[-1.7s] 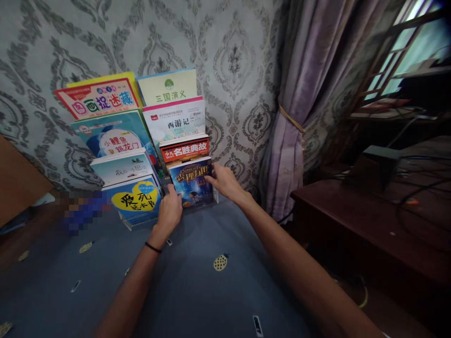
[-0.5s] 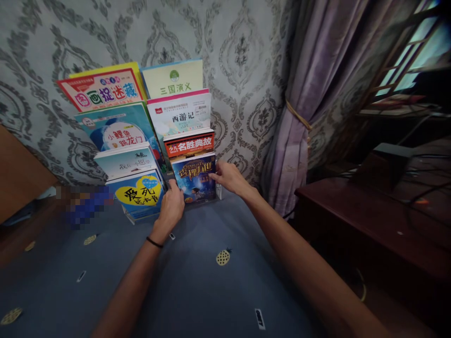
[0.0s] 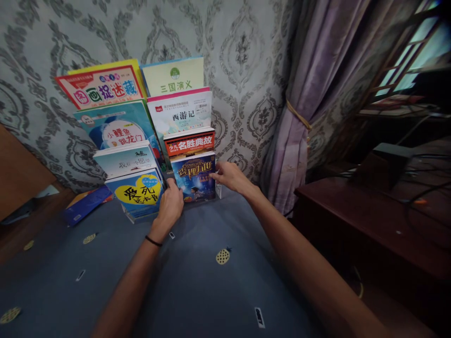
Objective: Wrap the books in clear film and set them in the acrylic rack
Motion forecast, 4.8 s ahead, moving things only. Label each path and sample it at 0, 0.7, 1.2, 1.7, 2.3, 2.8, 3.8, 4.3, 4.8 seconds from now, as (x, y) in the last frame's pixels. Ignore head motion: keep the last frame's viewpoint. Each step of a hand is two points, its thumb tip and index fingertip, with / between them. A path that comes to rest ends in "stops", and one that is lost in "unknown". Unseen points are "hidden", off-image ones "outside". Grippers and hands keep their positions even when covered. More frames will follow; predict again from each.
left hand: (179, 189)/(178, 183) (180, 190)/(177, 183) (181, 191)/(179, 185) (182, 190)/(179, 185) (181, 190)/(178, 183) (181, 189)/(178, 181) (181, 187)/(177, 176) (182, 183)/(175, 169) (173, 177)/(159, 155)
right hand: (211, 175)/(211, 173) (213, 173)/(213, 172) (213, 170)/(211, 172) (214, 169)/(212, 170) (213, 170)/(212, 168) (213, 170)/(212, 169) (214, 171)/(212, 170) (214, 172)/(213, 169) (215, 171)/(214, 164)

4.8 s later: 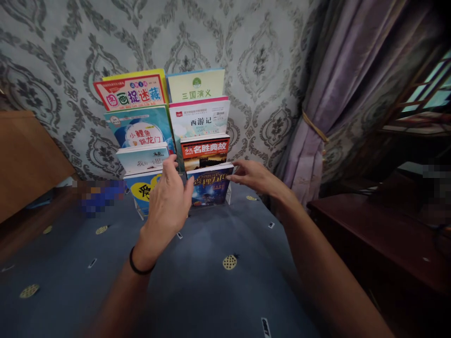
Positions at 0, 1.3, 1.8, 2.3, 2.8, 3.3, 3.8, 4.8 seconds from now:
thin blue booklet with QR code: (103, 196) (97, 197) (92, 201) (91, 214) (99, 227) (100, 226) (112, 237) (147, 251)
left hand: (189, 179)/(178, 157) (105, 208)/(105, 209) (102, 213)/(105, 212) (118, 218)/(115, 216) (102, 219)/(95, 214) (112, 213)/(106, 206) (110, 222)/(101, 220) (143, 245)/(143, 243)
right hand: (227, 177)/(226, 169) (154, 285)/(144, 275) (154, 282)/(145, 274) (154, 283)/(145, 276) (153, 283)/(142, 276) (152, 283)/(142, 276) (151, 282)/(144, 275) (163, 257)/(158, 253)

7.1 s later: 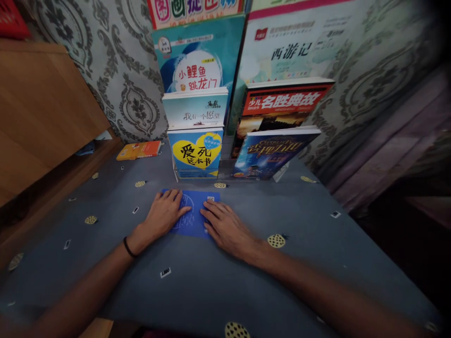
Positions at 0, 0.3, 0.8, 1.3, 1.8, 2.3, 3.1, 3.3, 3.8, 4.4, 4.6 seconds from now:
left hand: (189, 206)/(183, 194) (190, 207)/(187, 191) (189, 205)/(191, 191) (192, 205)/(193, 192) (209, 205)/(217, 200) (208, 223)/(221, 220) (206, 242)/(221, 241) (207, 245)/(221, 242) (163, 198)/(173, 192) (149, 205)/(161, 202) (145, 213)/(159, 211)
right hand: (205, 223)/(198, 212) (204, 223)/(199, 212) (194, 214)/(191, 199) (219, 210)/(211, 200) (226, 204)/(216, 188) (224, 208)/(215, 193) (221, 208)/(209, 198) (203, 201)/(190, 197) (196, 203)/(187, 198) stops

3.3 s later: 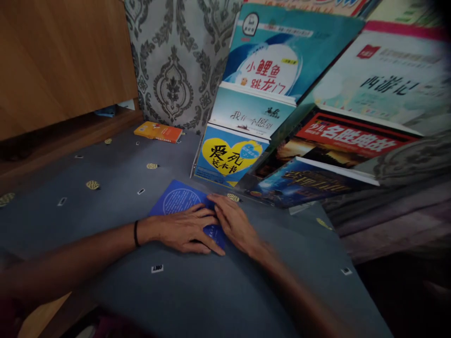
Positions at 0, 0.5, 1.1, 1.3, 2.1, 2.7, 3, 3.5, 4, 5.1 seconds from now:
left hand: (209, 256)/(224, 258) (173, 188)/(185, 187) (157, 190)/(170, 192) (151, 198)/(165, 200) (144, 214)/(157, 218) (168, 242)/(170, 219) (187, 255)/(188, 229) (207, 268)/(211, 241) (191, 221)/(193, 205) (206, 210)/(199, 196)
right hand: (216, 207)/(203, 198) (206, 206)/(197, 198) (204, 206)/(196, 200) (204, 207)/(196, 200) (205, 206)/(195, 199) (204, 205)/(195, 199) (205, 204)/(196, 198) (206, 206)/(197, 198) (205, 205)/(196, 198) (212, 248)/(208, 230)

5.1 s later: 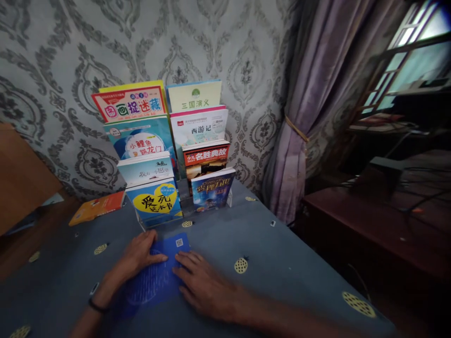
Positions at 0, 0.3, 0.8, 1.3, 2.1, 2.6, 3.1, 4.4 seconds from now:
thin blue booklet with QR code: (151, 277) (153, 282) (166, 264) (196, 208) (214, 193) (210, 191) stops
left hand: (166, 255)/(156, 246) (164, 256)/(154, 250) (159, 238)/(152, 240) (179, 213)/(177, 215) (195, 197)/(196, 205) (191, 198)/(194, 203) (192, 199)/(190, 196) (189, 201)/(189, 195)
right hand: (178, 290)/(171, 273) (180, 289)/(173, 269) (190, 238)/(189, 229) (208, 223)/(208, 223) unknown

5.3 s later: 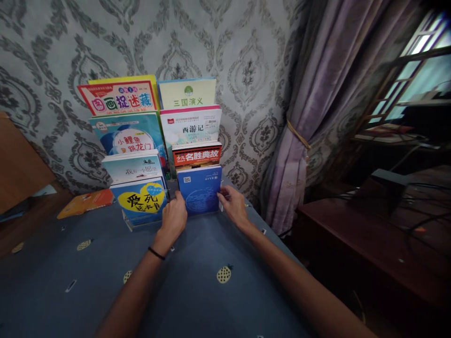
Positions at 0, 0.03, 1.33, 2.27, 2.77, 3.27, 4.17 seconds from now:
small orange and yellow book: (86, 203) (86, 203) (86, 203) (86, 203) (84, 201) (87, 200) (69, 227)
left hand: (179, 203)/(178, 197) (179, 203)/(178, 197) (180, 203)/(179, 199) (104, 243)/(106, 245) (93, 207)/(102, 200) (105, 199)/(110, 199) (78, 242)/(95, 227)
right hand: (218, 194)/(216, 192) (218, 194)/(216, 192) (219, 195)/(216, 192) (223, 212)/(226, 205) (218, 228)/(219, 223) (217, 225)/(217, 225) (214, 230)/(214, 233)

